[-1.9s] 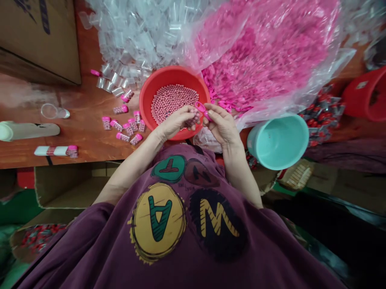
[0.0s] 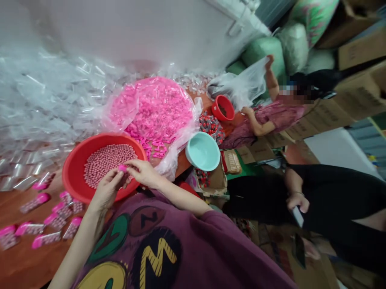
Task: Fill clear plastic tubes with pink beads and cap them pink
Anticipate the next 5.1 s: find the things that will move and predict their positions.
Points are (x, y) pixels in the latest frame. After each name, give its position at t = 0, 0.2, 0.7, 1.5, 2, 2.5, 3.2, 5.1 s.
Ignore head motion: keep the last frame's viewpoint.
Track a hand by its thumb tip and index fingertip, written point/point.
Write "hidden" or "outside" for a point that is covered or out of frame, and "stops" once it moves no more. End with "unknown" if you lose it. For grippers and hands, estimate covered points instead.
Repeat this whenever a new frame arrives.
clear plastic tube with pink beads: (122, 178) (126, 177) (128, 170) (129, 165) (127, 178) (53, 209) hidden hidden
pink plastic cap: (122, 168) (125, 167) (128, 161) (129, 157) (124, 171) (55, 203) hidden hidden
left hand: (126, 172)/(126, 170) (128, 171)/(127, 169) (132, 161)/(132, 162) (127, 159)/(127, 161) (126, 166)/(124, 174) (61, 194)/(51, 189) (65, 154)/(52, 148) (66, 133)/(60, 126)
right hand: (124, 169)/(121, 167) (126, 169)/(122, 167) (132, 163)/(125, 162) (121, 174)/(119, 152) (122, 183)/(118, 171) (150, 153)/(148, 149) (127, 159)/(124, 153) (128, 171)/(119, 164)

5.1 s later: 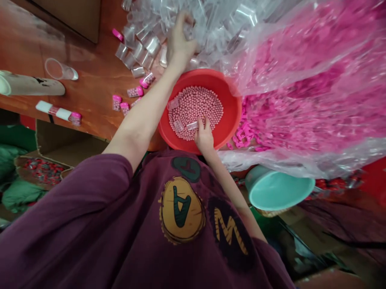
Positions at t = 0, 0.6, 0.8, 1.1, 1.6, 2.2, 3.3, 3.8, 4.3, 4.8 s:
clear plastic tube: (192, 126) (199, 121) (202, 119) (202, 119) (210, 120) (213, 148) (221, 179) (216, 184) (216, 178) (215, 189)
pink plastic cap: hidden hidden hidden hidden hidden (260, 134) (223, 151) (217, 153) (221, 154) (227, 158)
left hand: (191, 45)/(193, 30) (191, 131)/(195, 126) (185, 123)/(185, 124) (191, 96)/(191, 97) (209, 123)/(212, 116) (217, 140)/(221, 127) (229, 171)/(221, 155) (221, 170)/(221, 157) (222, 166)/(217, 155) (231, 174)/(226, 157)
right hand: (198, 132)/(197, 118) (198, 134)/(200, 126) (198, 140)/(202, 134) (187, 143)/(187, 131) (240, 134)/(239, 131) (260, 127)/(255, 127) (222, 154)/(220, 150) (218, 157)/(218, 148) (216, 160)/(214, 147) (243, 171)/(263, 158)

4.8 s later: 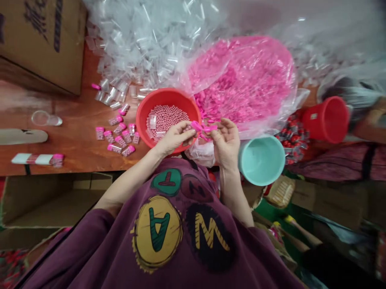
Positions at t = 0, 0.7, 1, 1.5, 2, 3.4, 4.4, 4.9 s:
clear plastic tube: (191, 135) (184, 136) (146, 143) hidden hidden hidden hidden hidden
pink plastic cap: (197, 126) (185, 128) (148, 137) hidden hidden hidden hidden hidden
clear plastic tube: (160, 134) (160, 134) (160, 134) (158, 126) hidden (175, 131) (175, 137) (180, 139)
pink plastic cap: hidden hidden hidden hidden hidden (177, 120) (178, 129) (182, 130)
clear plastic tube: hidden hidden (171, 133) (171, 132) (179, 135) hidden hidden hidden
left hand: (200, 129)/(197, 128) (190, 131)/(186, 135) (149, 140)/(148, 138) (167, 132)/(169, 133) (168, 120)/(166, 116) (174, 127)/(174, 127) (180, 128)/(178, 133) (182, 132)/(181, 135)
right hand: (210, 129)/(218, 117) (179, 139)/(182, 122) (163, 147)/(162, 134) (172, 134)/(170, 130) (191, 135)/(189, 130) (182, 120)/(177, 118) (188, 132)/(191, 125) (176, 142)/(180, 125)

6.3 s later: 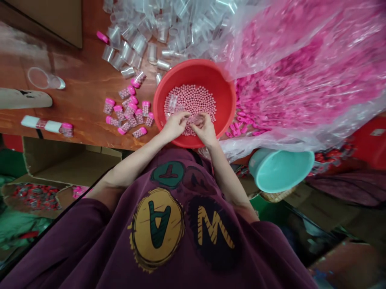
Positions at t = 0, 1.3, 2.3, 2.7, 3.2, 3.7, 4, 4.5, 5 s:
clear plastic tube: (194, 120) (205, 118) (206, 131) (200, 133) (198, 126) (202, 135) stops
pink plastic cap: hidden (246, 127) (217, 123) (206, 133) (203, 131) (209, 127) (207, 131) (205, 131) (203, 127)
left hand: (183, 121)/(191, 116) (206, 124)/(209, 115) (213, 127)/(207, 124) (211, 126)/(206, 123) (206, 124)/(203, 118) (210, 129)/(208, 127) (208, 130)/(208, 129) (206, 131)/(207, 132) (205, 129)/(204, 132)
right hand: (189, 124)/(196, 114) (241, 124)/(242, 119) (217, 130)/(216, 116) (212, 134)/(205, 124) (204, 135)/(204, 126) (212, 133)/(210, 123) (210, 136)/(206, 129) (207, 138)/(203, 130) (193, 137)/(201, 123)

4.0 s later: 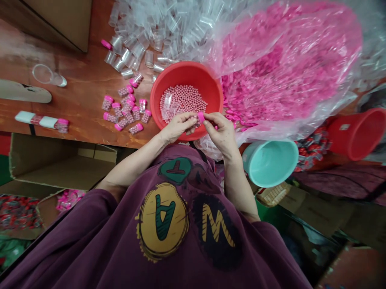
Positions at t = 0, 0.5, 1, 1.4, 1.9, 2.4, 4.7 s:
clear plastic tube: (195, 125) (194, 125) (194, 127) (192, 124) (192, 130) (134, 109) hidden
pink plastic cap: (201, 117) (199, 118) (197, 118) (197, 117) (194, 123) (138, 104) hidden
clear plastic tube: (173, 110) (173, 110) (173, 110) (173, 110) (173, 110) (173, 110) (191, 114)
left hand: (201, 117)/(201, 117) (199, 119)/(200, 120) (199, 119)/(198, 122) (199, 121)/(198, 121) (197, 124)/(194, 127) (141, 108)/(142, 104) (195, 119)/(198, 111)
right hand: (203, 120)/(199, 116) (201, 123)/(196, 117) (188, 128)/(195, 116) (203, 122)/(205, 111) (187, 133)/(193, 118) (159, 137)/(153, 122) unknown

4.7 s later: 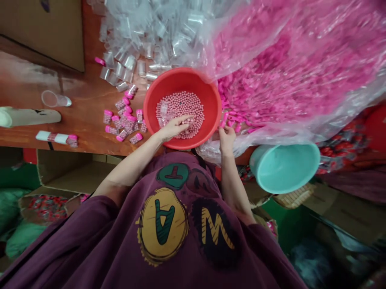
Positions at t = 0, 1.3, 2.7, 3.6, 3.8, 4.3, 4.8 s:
clear plastic tube: (186, 121) (186, 114) (181, 123) (182, 126) (185, 129) (185, 133) (186, 137)
left hand: (190, 126)/(194, 117) (193, 118)/(190, 106) (183, 122)/(183, 115) (186, 126)/(187, 120) (188, 127)/(188, 122) (187, 127)/(188, 125) (189, 129)/(187, 130)

